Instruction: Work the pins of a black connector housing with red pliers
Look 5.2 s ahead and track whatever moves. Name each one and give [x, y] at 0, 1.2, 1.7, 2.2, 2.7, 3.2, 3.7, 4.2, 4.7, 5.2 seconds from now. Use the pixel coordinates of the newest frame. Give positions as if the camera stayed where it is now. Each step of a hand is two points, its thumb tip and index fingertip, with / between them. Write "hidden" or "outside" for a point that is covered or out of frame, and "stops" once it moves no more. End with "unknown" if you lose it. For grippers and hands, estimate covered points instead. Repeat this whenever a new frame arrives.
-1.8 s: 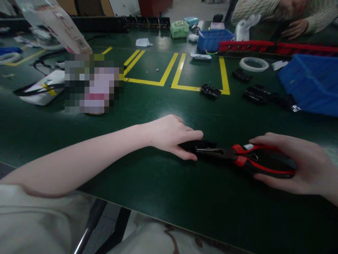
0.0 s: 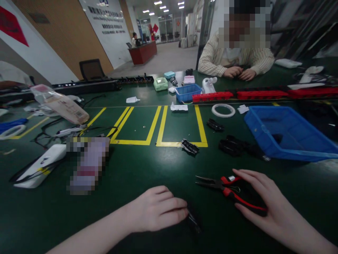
red-handled needle-nose pliers: [227, 186] [220, 185] [226, 184] [214, 176] [203, 182] [202, 190] [201, 192] [200, 195] [200, 195] [203, 192]
black connector housing: [192, 219] [183, 196] [185, 199] [182, 197] [181, 199] [179, 204] [180, 208] stops
left hand: [179, 214]/[187, 213] [179, 199]/[180, 198] [180, 202]/[181, 199] [182, 208]/[182, 196] [183, 210]/[183, 192] [183, 216]/[181, 197] [185, 222]/[176, 201] stops
right hand: [237, 202]/[233, 173] [234, 205]/[221, 200] [230, 193]/[220, 171] [213, 178]/[213, 170] [204, 173]/[200, 174] [202, 181]/[200, 184] [200, 184]/[199, 186] [198, 184]/[199, 188] [200, 190]/[193, 182] [200, 186]/[199, 183]

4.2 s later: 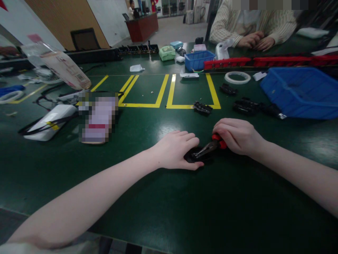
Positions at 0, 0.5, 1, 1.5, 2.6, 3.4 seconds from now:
right hand: [217, 131]/[216, 139] [219, 137]/[209, 134] [219, 135]/[215, 136] [218, 133]/[214, 137] [217, 135]/[214, 138] [212, 145]/[216, 143]

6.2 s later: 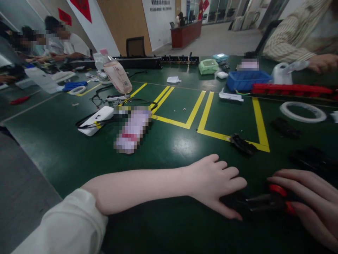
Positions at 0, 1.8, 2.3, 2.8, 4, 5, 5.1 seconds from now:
red-handled needle-nose pliers: [283, 200] hidden hidden [271, 196] [287, 195] [274, 200] [275, 201]
black connector housing: [244, 205] [227, 205] [227, 205] [227, 205] [255, 203] [251, 206] [251, 207]
smartphone with lit screen: [134, 130] [133, 162] [139, 140] [133, 130] [135, 135] stops
left hand: [240, 221]/[235, 184] [132, 190]/[51, 171] [139, 166]/[110, 129] [136, 146]/[115, 123] [240, 207]/[245, 193] [247, 220]/[242, 199] [247, 219]/[242, 198]

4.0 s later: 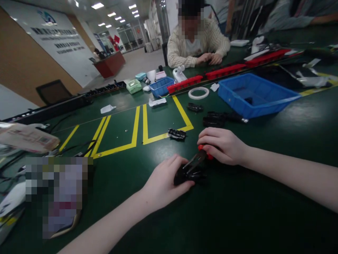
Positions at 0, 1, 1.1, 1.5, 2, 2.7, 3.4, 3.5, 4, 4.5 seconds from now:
red-handled needle-nose pliers: [204, 153] [204, 161] [205, 161] [205, 159] [204, 161] stops
black connector housing: [189, 175] [188, 180] [188, 180] [188, 180] [188, 182] [188, 184] [188, 185] [188, 185] [188, 185] [188, 183]
left hand: [191, 184]/[189, 170] [197, 190]/[190, 176] [197, 189]/[190, 176] [196, 189]/[190, 176] [201, 196]/[189, 178] [200, 196]/[184, 183] [200, 197]/[184, 184] [200, 197]/[184, 184] [200, 196]/[184, 184] [199, 192]/[183, 182]
right hand: [203, 148]/[199, 148] [201, 156]/[200, 156] [201, 155]/[200, 156] [201, 152]/[201, 155] [201, 155]/[201, 157] [198, 157]/[200, 158] [198, 156]/[201, 158] [198, 157]/[200, 158] [198, 158]/[200, 158] [201, 157]/[203, 156]

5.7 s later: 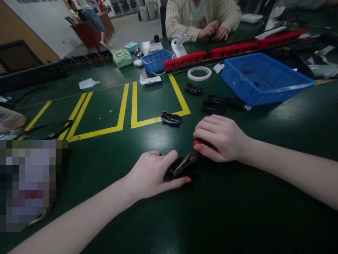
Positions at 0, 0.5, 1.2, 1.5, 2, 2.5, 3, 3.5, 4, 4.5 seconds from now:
red-handled needle-nose pliers: [199, 150] [198, 153] [197, 151] [198, 152] [199, 151] [199, 151] [198, 148] [198, 148] [197, 152] [198, 136]
left hand: [189, 180]/[174, 167] [189, 180]/[174, 168] [189, 180]/[173, 168] [189, 180]/[173, 169] [189, 181]/[173, 169] [189, 180]/[173, 169] [190, 180]/[173, 168] [191, 180]/[174, 168] [191, 184]/[175, 170] [190, 188]/[173, 172]
right hand: [194, 145]/[197, 142] [194, 146]/[197, 146] [194, 145]/[195, 141] [195, 145]/[196, 142] [195, 144]/[197, 142] [195, 144]/[197, 142] [197, 140]/[197, 140] [197, 141]/[196, 141] [195, 144]/[193, 144] [194, 129]/[195, 130]

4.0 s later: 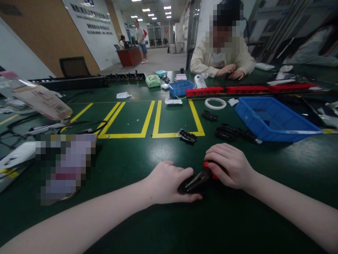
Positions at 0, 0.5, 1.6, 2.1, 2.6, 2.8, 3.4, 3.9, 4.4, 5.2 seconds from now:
red-handled needle-nose pliers: [210, 171] [211, 156] [222, 161] [219, 174] [219, 177] [218, 176] [216, 177] [218, 174] [225, 165] [223, 167]
black connector housing: [192, 186] [191, 189] [185, 172] [187, 174] [187, 175] [187, 174] [185, 177] [186, 174] [185, 166] [188, 165]
left hand: [200, 200]/[186, 183] [199, 203]/[184, 185] [197, 183]/[182, 174] [196, 185]/[182, 174] [196, 187]/[183, 173] [196, 185]/[184, 172] [193, 184]/[194, 166] [195, 185]/[195, 159] [194, 181]/[193, 165] [198, 192]/[197, 150]
right hand: [208, 163]/[205, 163] [208, 150]/[208, 150] [226, 169]/[225, 150] [225, 181]/[220, 161] [226, 184]/[219, 165] [225, 182]/[217, 163] [222, 182]/[215, 164] [223, 180]/[217, 161] [226, 173]/[224, 154] [224, 174]/[222, 156]

